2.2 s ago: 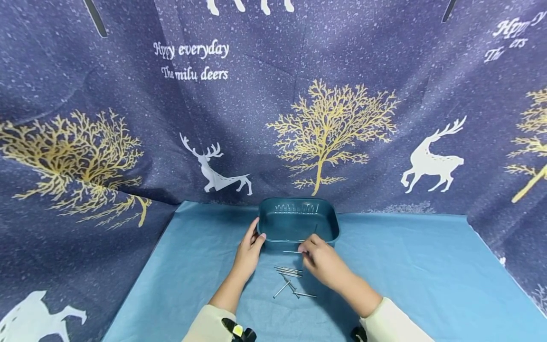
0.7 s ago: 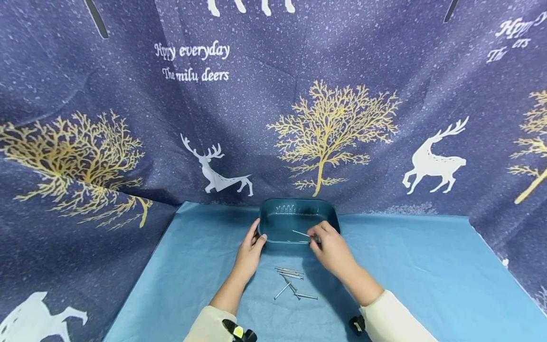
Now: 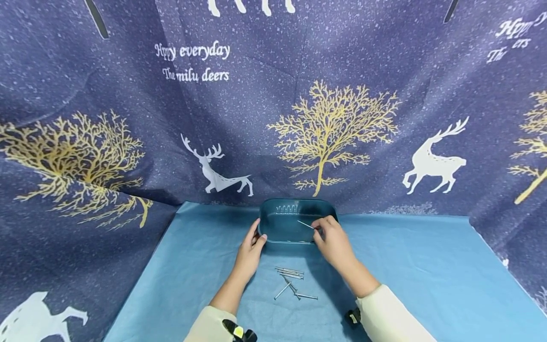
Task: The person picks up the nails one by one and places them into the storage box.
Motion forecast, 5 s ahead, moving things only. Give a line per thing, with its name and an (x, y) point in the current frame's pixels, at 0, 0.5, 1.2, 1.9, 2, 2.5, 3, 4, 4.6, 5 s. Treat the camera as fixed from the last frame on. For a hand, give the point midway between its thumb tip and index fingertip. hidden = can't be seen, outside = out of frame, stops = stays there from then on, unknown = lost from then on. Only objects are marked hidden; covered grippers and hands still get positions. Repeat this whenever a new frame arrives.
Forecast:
right hand: (312, 229) (312, 223) (312, 224) (310, 231) (310, 232) (308, 237) (307, 244) (298, 260) (294, 271) (294, 274)

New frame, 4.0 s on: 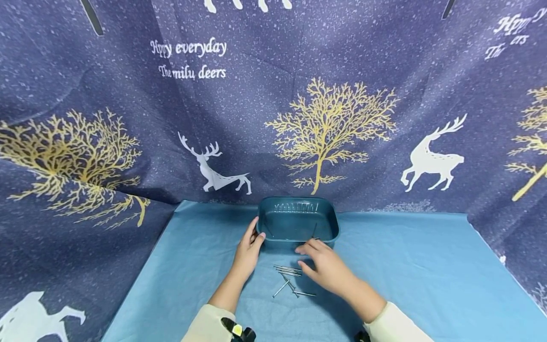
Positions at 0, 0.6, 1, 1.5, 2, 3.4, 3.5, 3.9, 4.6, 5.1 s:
silver metal nail: hidden hidden hidden (290, 271) (291, 272) (291, 269) (292, 267) (297, 261) (300, 249) (303, 242)
right hand: (296, 259) (293, 269) (293, 272) (295, 274) (296, 275) (297, 272) (298, 270) (300, 264) (305, 255) (308, 249)

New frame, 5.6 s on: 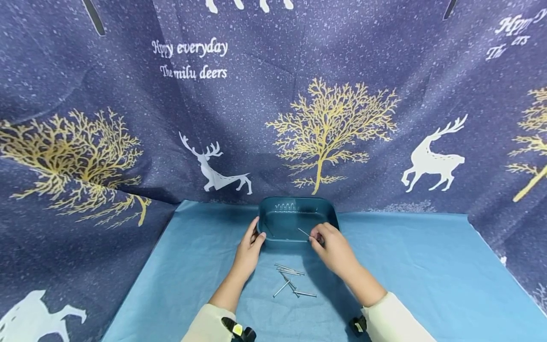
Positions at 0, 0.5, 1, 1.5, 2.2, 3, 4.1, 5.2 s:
right hand: (310, 241) (312, 233) (309, 224) (309, 227) (308, 232) (303, 243) (296, 258) (292, 273)

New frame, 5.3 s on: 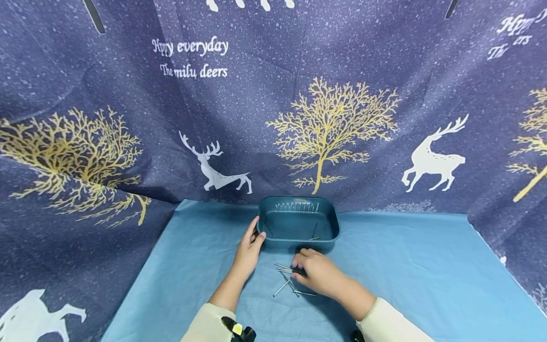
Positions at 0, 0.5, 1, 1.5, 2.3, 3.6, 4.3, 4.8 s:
silver metal nail: hidden (288, 271) (289, 272) (289, 273) (290, 272) (294, 260) (297, 250) (301, 242)
right hand: (293, 273) (294, 275) (295, 277) (294, 277) (297, 276) (298, 264) (302, 255) (305, 249)

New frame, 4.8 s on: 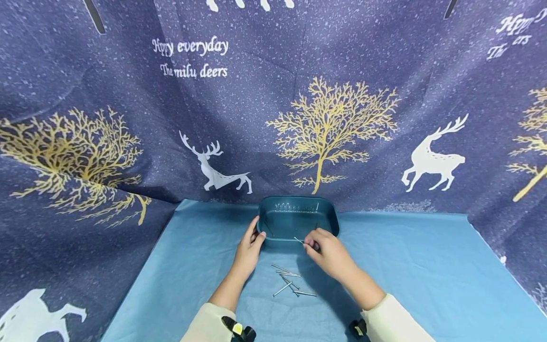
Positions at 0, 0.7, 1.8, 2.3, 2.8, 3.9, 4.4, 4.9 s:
silver metal nail: (301, 241) (306, 229) (295, 231) stops
right hand: (305, 248) (310, 235) (311, 222) (313, 223) (314, 225) (304, 245) (298, 258) (295, 266)

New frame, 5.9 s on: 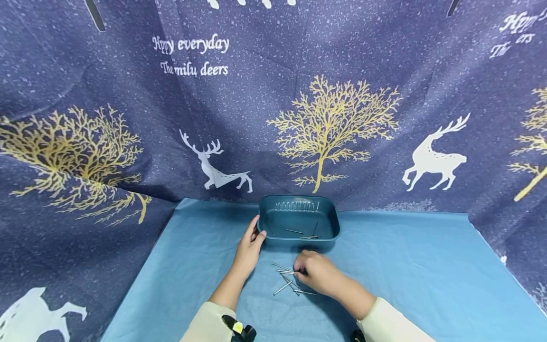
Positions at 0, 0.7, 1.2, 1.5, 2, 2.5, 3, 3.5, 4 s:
silver metal nail: (288, 272) (287, 272) (288, 269) (289, 266) (290, 262) (291, 254) (297, 243) (302, 233) (308, 226)
right hand: (296, 275) (296, 276) (297, 273) (296, 271) (297, 267) (301, 261) (305, 251) (309, 242) (313, 234)

